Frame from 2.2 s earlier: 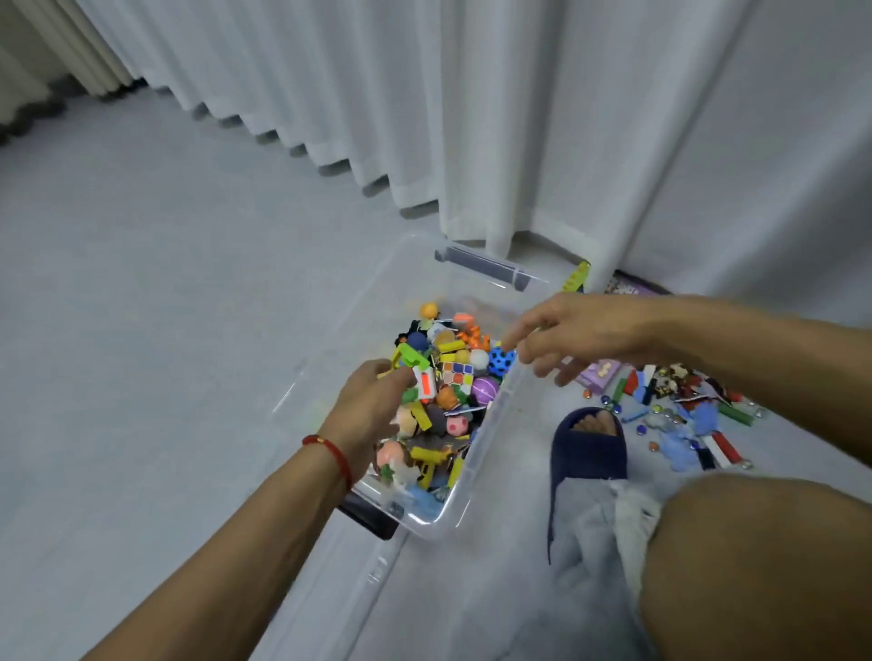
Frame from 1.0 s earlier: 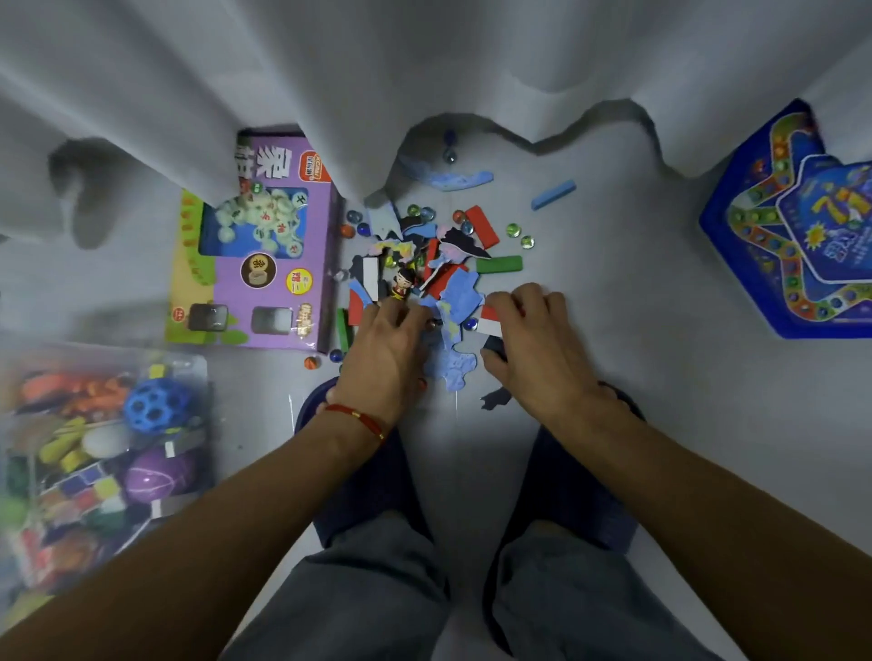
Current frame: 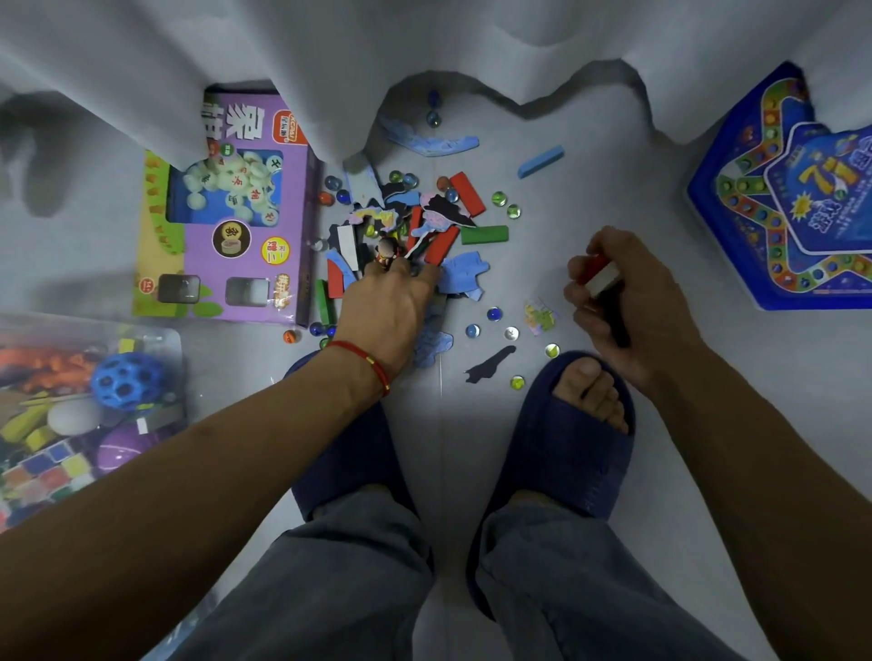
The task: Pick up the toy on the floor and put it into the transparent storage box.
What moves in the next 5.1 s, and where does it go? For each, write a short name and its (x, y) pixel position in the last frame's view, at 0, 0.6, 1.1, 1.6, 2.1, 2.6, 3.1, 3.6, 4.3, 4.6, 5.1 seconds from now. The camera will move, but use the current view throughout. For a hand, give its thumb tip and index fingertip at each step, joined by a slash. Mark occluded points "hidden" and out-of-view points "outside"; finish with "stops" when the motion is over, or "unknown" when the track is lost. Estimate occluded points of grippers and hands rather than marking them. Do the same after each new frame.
bunch of red, white and grey blocks: (601, 279) (553, 295) (536, 318) hidden hidden hidden hidden hidden hidden hidden hidden
small narrow black puzzle piece: (490, 364) (490, 364) (490, 364) (490, 364) (490, 364) (490, 364) (490, 364) (490, 364) (490, 364) (490, 364) (473, 359)
light blue puzzle piece: (433, 345) (433, 345) (433, 345) (433, 345) (433, 345) (433, 345) (433, 345) (433, 345) (433, 345) (433, 345) (412, 325)
left hand: (403, 300)/(422, 264) (420, 311)/(423, 303) (268, 432)/(282, 426) outside outside (363, 414)/(372, 394) (400, 344)/(397, 340) (423, 365)/(441, 357) (457, 322)/(448, 321) (396, 328)/(410, 345) (426, 336)/(410, 287)
right hand: (598, 236)/(588, 251) (529, 313)/(563, 295) (502, 306)/(504, 319) unknown

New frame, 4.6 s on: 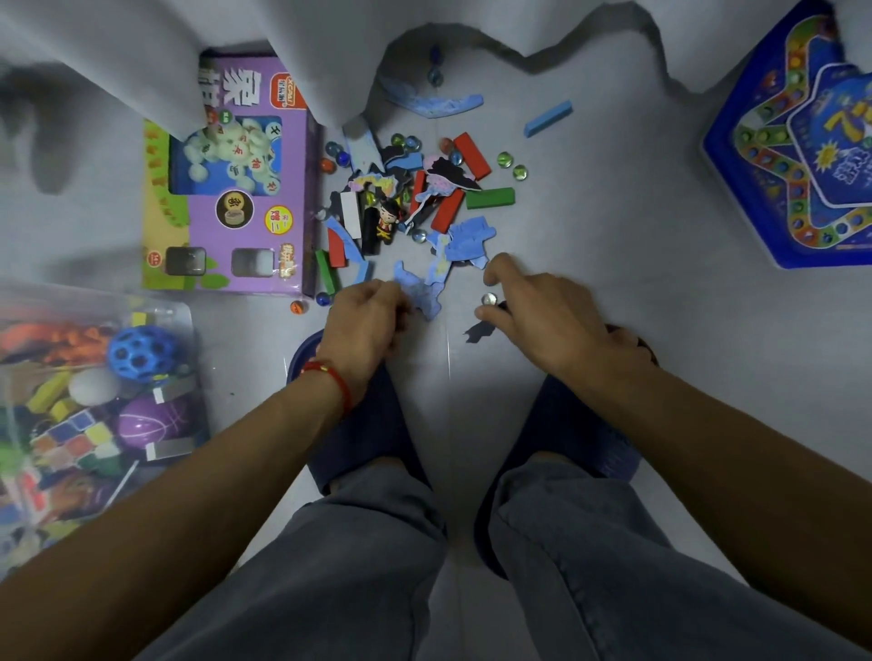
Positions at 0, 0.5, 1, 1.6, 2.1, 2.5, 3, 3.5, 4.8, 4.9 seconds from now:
small narrow black puzzle piece: (480, 330) (480, 324) (501, 326) hidden hidden hidden hidden hidden hidden hidden
light blue puzzle piece: (418, 292) (418, 293) (432, 313) outside hidden hidden hidden hidden hidden hidden
left hand: (402, 296)/(416, 312) (432, 304)/(415, 254) (452, 312)/(415, 314) outside outside outside (294, 314)/(297, 304) (335, 318)/(318, 288) (300, 297)/(307, 295) (295, 300)/(304, 305)
right hand: (479, 299)/(497, 284) (490, 285)/(506, 316) (493, 335)/(518, 353) unknown

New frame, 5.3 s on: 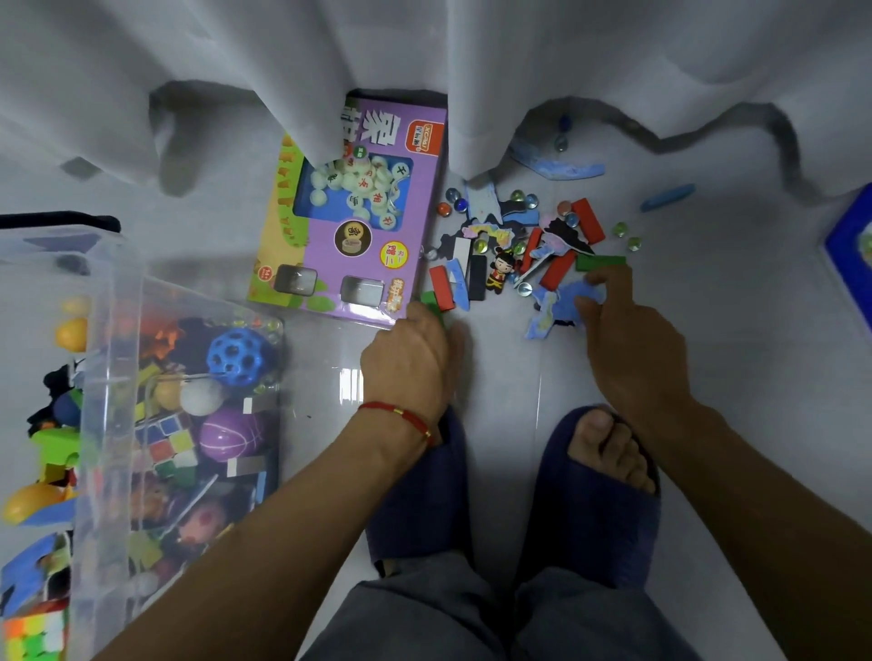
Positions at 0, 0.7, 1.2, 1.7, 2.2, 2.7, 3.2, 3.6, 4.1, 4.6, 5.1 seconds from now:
wide blue puzzle piece: (578, 301) (574, 322) (614, 318) (190, 412) hidden hidden hidden hidden hidden hidden hidden
green wooden block: (431, 301) (470, 332) (506, 334) outside hidden hidden hidden hidden hidden hidden hidden
red wooden block: (441, 288) (441, 288) (441, 288) (441, 288) (441, 288) (441, 288) (446, 295) (450, 301) (455, 309) hidden hidden
red wooden block: (557, 270) (557, 270) hidden hidden hidden hidden hidden hidden hidden (562, 279) (580, 295)
cartoon figure puzzle piece with black back: (500, 270) (500, 270) (500, 270) (500, 270) (500, 270) (500, 270) (500, 270) (500, 270) (500, 270) (500, 270) (551, 310)
left hand: (450, 315)/(419, 322) (484, 334)/(453, 361) (519, 344)/(515, 382) outside outside (298, 538)/(328, 527) (471, 314)/(458, 268) (478, 310)/(460, 285) (483, 301)/(467, 285) (470, 274)/(473, 244) (519, 274)/(496, 249)
right hand: (581, 293)/(594, 278) (574, 334)/(571, 301) (602, 329)/(624, 357) outside/(74, 503) outside (683, 295)/(688, 296) (525, 341)/(566, 297) (549, 343)/(555, 336) (529, 303)/(550, 252) (538, 308)/(539, 286) (568, 331)/(571, 317)

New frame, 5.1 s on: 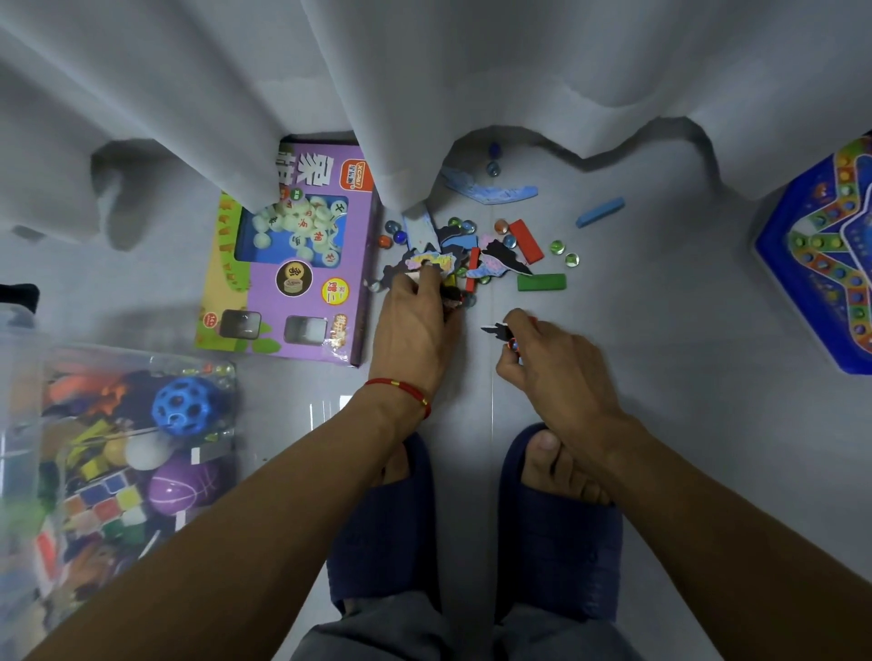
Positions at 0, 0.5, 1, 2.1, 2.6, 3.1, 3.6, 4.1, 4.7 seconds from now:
red wooden block: (519, 317) (537, 335) (560, 356) hidden hidden hidden hidden hidden hidden
blue wooden block: (599, 211) (599, 211) (599, 211) (599, 211) (599, 211) (580, 189) (587, 205) (599, 218) (616, 237)
black wooden block: (431, 312) (430, 318) (449, 316) hidden hidden hidden hidden hidden hidden
cartoon figure puzzle piece with black back: (500, 331) (522, 344) (590, 352) hidden hidden hidden hidden hidden hidden
pair of blue and clear marbles: (493, 159) (493, 159) (493, 159) (493, 159) (493, 159) (493, 159) (493, 159) (493, 159) (476, 209)
left hand: (459, 300)/(436, 277) (421, 339)/(408, 338) (429, 312)/(423, 305) outside (245, 450)/(256, 424) (399, 224)/(433, 176) (406, 177)/(424, 104) (435, 209)/(453, 122) (486, 180)/(503, 153)
right hand: (515, 352)/(517, 337) (520, 353)/(528, 342) (569, 341)/(563, 360) outside (587, 290)/(596, 300) (562, 197)/(565, 161) (582, 211)/(595, 183) (568, 175)/(559, 152) (604, 186)/(608, 206)

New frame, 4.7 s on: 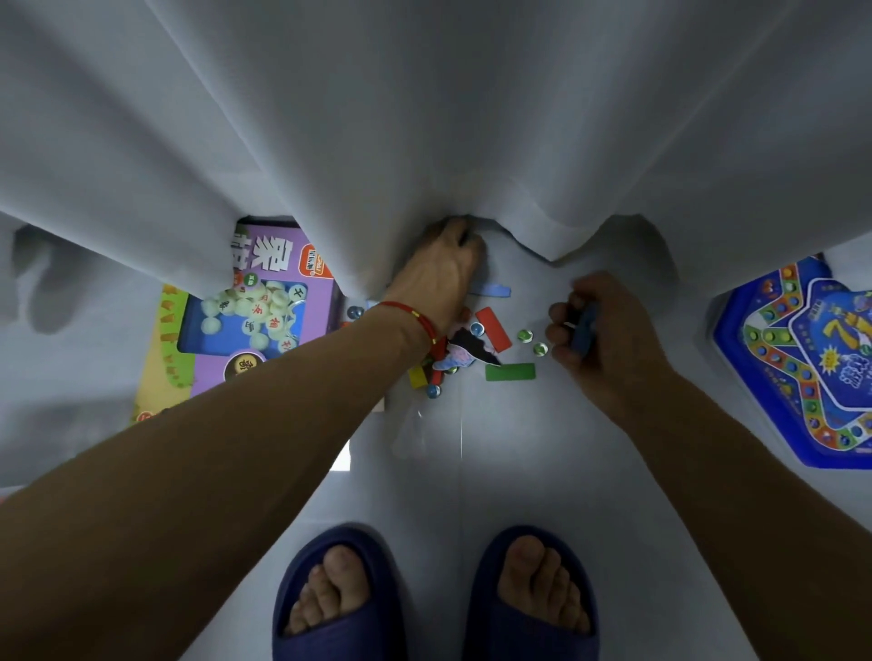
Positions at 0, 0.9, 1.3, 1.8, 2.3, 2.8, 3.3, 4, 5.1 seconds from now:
blue wooden block: (583, 328) (564, 323) (556, 321) hidden hidden hidden hidden hidden hidden
long curved blue puzzle piece with black back: (488, 290) (450, 308) (489, 299) (483, 291) (652, 375) (611, 422) (677, 365) (544, 304) outside
pointed pale blue puzzle piece with black back: (386, 317) (386, 317) (386, 317) (389, 320) (393, 325) (407, 448) (436, 443) (468, 417) outside
pair of blue and clear marbles: (442, 304) (405, 422) hidden hidden hidden hidden hidden hidden hidden
left hand: (453, 266)/(469, 238) (412, 399)/(437, 393) (376, 328)/(380, 348) (397, 299)/(370, 294) (393, 334)/(375, 359) (403, 457)/(398, 448) (418, 404)/(406, 450) (461, 384)/(436, 416) outside
right hand: (570, 285)/(575, 309) (481, 309)/(498, 304) (526, 328)/(541, 329) (490, 305)/(515, 292) (618, 324)/(627, 355) (601, 423)/(615, 421) (665, 379)/(682, 348) (516, 300)/(526, 331) outside

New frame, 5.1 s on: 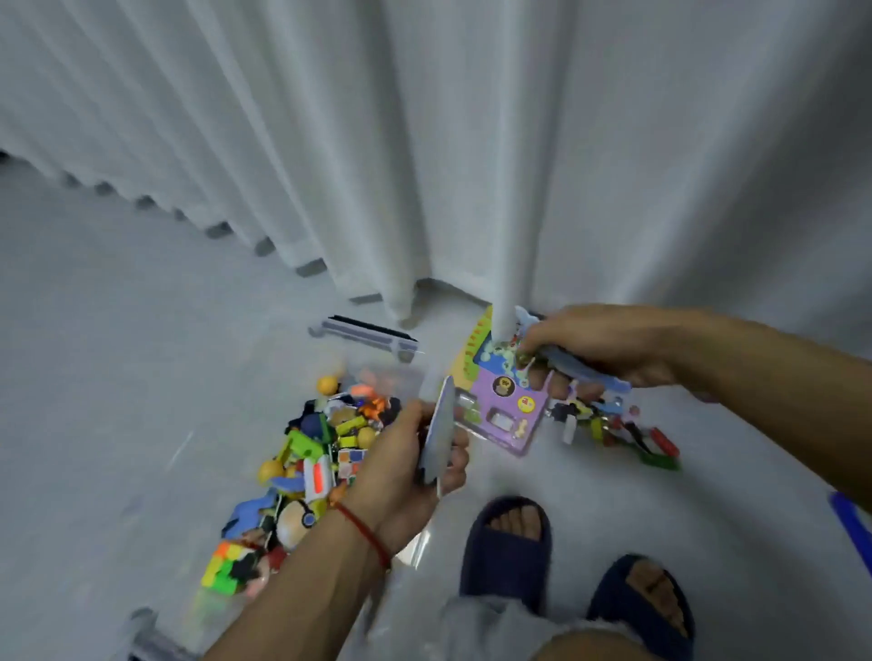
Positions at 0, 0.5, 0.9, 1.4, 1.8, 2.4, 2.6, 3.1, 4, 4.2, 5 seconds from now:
green wooden block: (659, 461) (659, 461) (659, 461) (655, 454) (672, 473) (692, 438) hidden hidden (729, 456) (721, 465) (684, 512)
red wooden block: (664, 442) (664, 442) (664, 442) (658, 434) (678, 463) (708, 425) hidden hidden (751, 442) (662, 459) (669, 480)
long curved blue puzzle piece with black back: (572, 364) (413, 406) (290, 439) stops
white wooden block: (570, 428) (570, 428) (570, 428) (567, 423) (566, 431) (563, 398) (577, 412) (571, 400) (561, 417) hidden hidden
pink and black puzzle piece: (634, 427) (634, 427) (634, 427) (634, 427) (634, 427) (634, 427) (634, 427) (629, 429) (748, 416) (651, 450) (651, 467)
pointed pale blue puzzle piece with black back: (439, 431) (361, 469) (300, 500) stops
dark grey puzzle piece: (569, 403) (569, 403) (569, 403) (569, 403) (567, 406) hidden hidden hidden (577, 401) (577, 398) (564, 469)
left hand: (443, 409)/(460, 416) (242, 471)/(241, 477) (537, 427)/(545, 415) (574, 438)/(566, 414) (570, 438)/(564, 427) (589, 419)/(579, 407) (583, 414)/(580, 400) (572, 391)/(571, 389) (569, 416)/(568, 411) (573, 403)/(567, 382) (560, 435)/(564, 458)
right hand: (522, 353)/(524, 373) (340, 419)/(361, 423) (692, 440)/(698, 449) (641, 466)/(663, 423) (664, 470)/(681, 458) (719, 406)/(684, 418) (671, 412)/(663, 433) (621, 446)/(639, 420) (735, 410)/(718, 426) (656, 431)/(660, 443) (640, 443)/(620, 454)

